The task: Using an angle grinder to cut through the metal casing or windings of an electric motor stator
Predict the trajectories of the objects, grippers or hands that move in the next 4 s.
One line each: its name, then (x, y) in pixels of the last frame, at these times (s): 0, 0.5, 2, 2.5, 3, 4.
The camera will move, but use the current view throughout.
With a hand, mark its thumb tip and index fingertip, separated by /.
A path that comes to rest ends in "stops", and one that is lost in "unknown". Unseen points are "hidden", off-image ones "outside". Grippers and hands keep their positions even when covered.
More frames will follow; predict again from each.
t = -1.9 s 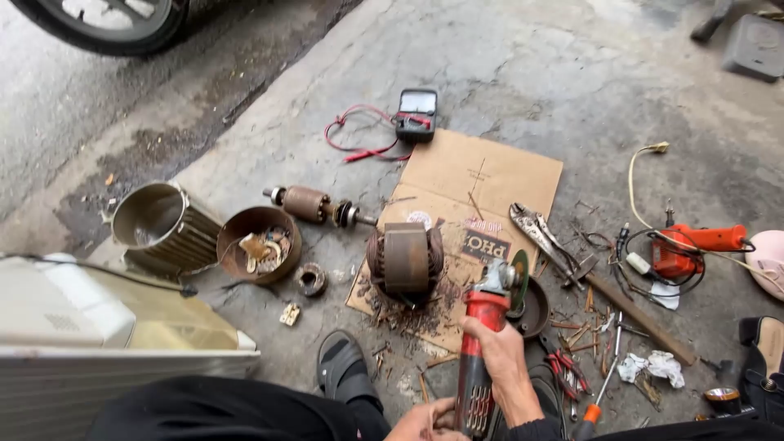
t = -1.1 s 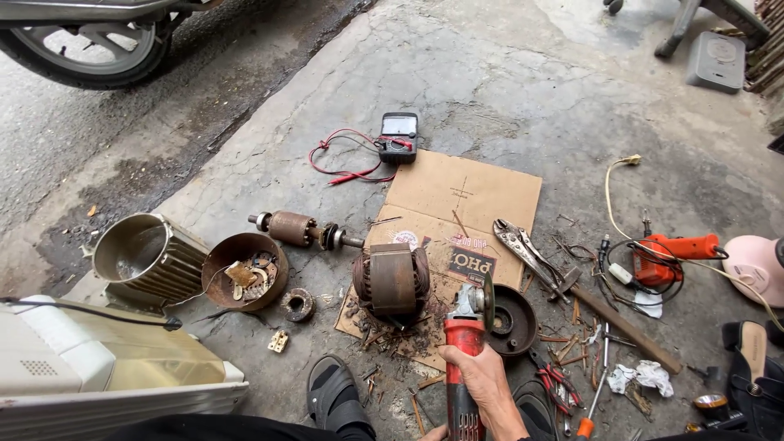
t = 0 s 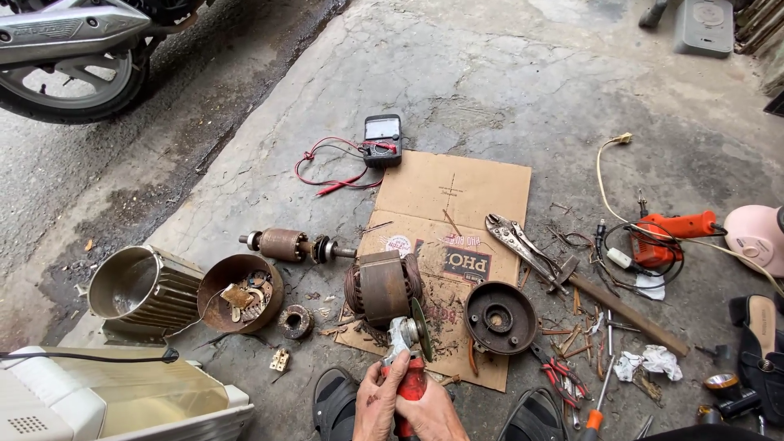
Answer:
left hand: (404, 360)/(395, 369) (396, 350)/(402, 360) (402, 349)/(402, 352) (402, 346)/(402, 349) (402, 346)/(401, 350) (397, 340)/(380, 332)
right hand: (387, 394)/(395, 387) (381, 386)/(394, 385) (384, 379)/(393, 373) (385, 377)/(396, 376) (383, 377)/(393, 376) (380, 382)/(398, 367)

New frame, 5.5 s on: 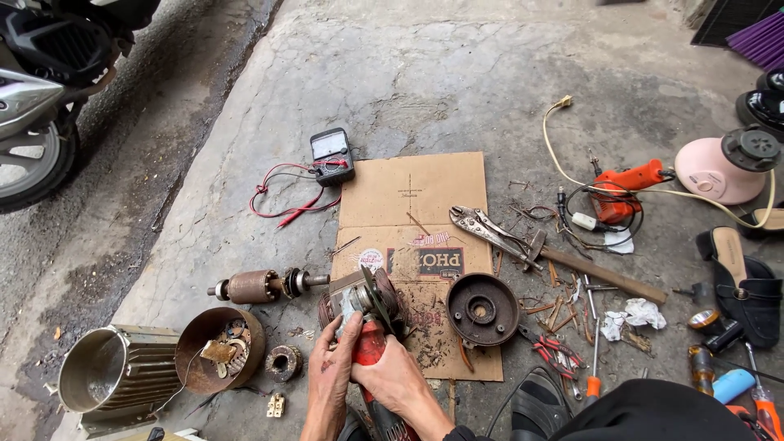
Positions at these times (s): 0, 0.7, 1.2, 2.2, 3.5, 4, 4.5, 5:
left hand: (358, 321)/(345, 318) (353, 316)/(363, 317) (357, 314)/(365, 318) (358, 313)/(366, 321) (358, 312)/(366, 315) (359, 317)/(363, 313) stops
right hand: (345, 364)/(359, 374) (363, 412)/(382, 389) (362, 409)/(376, 391) (364, 407)/(379, 393) stops

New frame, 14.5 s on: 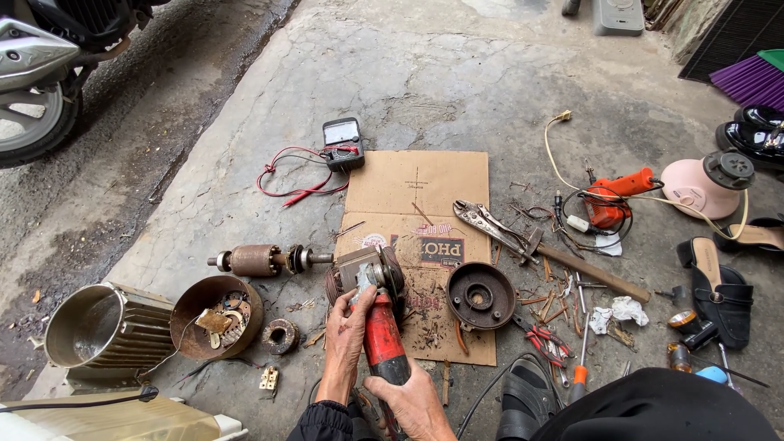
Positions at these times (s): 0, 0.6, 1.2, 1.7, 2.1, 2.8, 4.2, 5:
red angle grinder: (381, 327) (379, 326) (381, 326) (368, 332) (364, 352) (343, 367) (355, 347) (376, 350)
left hand: (372, 294)/(362, 292) (370, 294)/(362, 292) (372, 292)/(364, 290) (352, 299)/(344, 288) (350, 320)/(340, 310) (321, 334)/(332, 323) (336, 310)/(347, 309) (359, 317)/(366, 313)
right hand: (372, 383)/(384, 378) (370, 382)/(383, 379) (371, 380)/(385, 376) (362, 397)/(382, 377) (361, 420)/(380, 396) (345, 431)/(363, 392) (354, 412)/(371, 385) (372, 421)/(389, 391)

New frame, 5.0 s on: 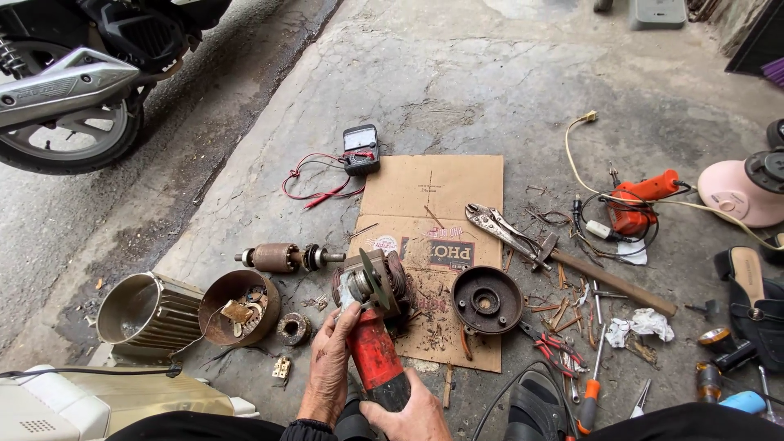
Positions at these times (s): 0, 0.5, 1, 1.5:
red angle grinder: (372, 343) (369, 347) (373, 346) (388, 337)
left hand: (353, 310)/(363, 308) (348, 316)/(350, 308) (352, 314)/(353, 308) (368, 305)/(371, 301)
right hand: (367, 410)/(388, 384) (367, 413)/(385, 386) (369, 411)/(389, 382) (387, 399)/(402, 382)

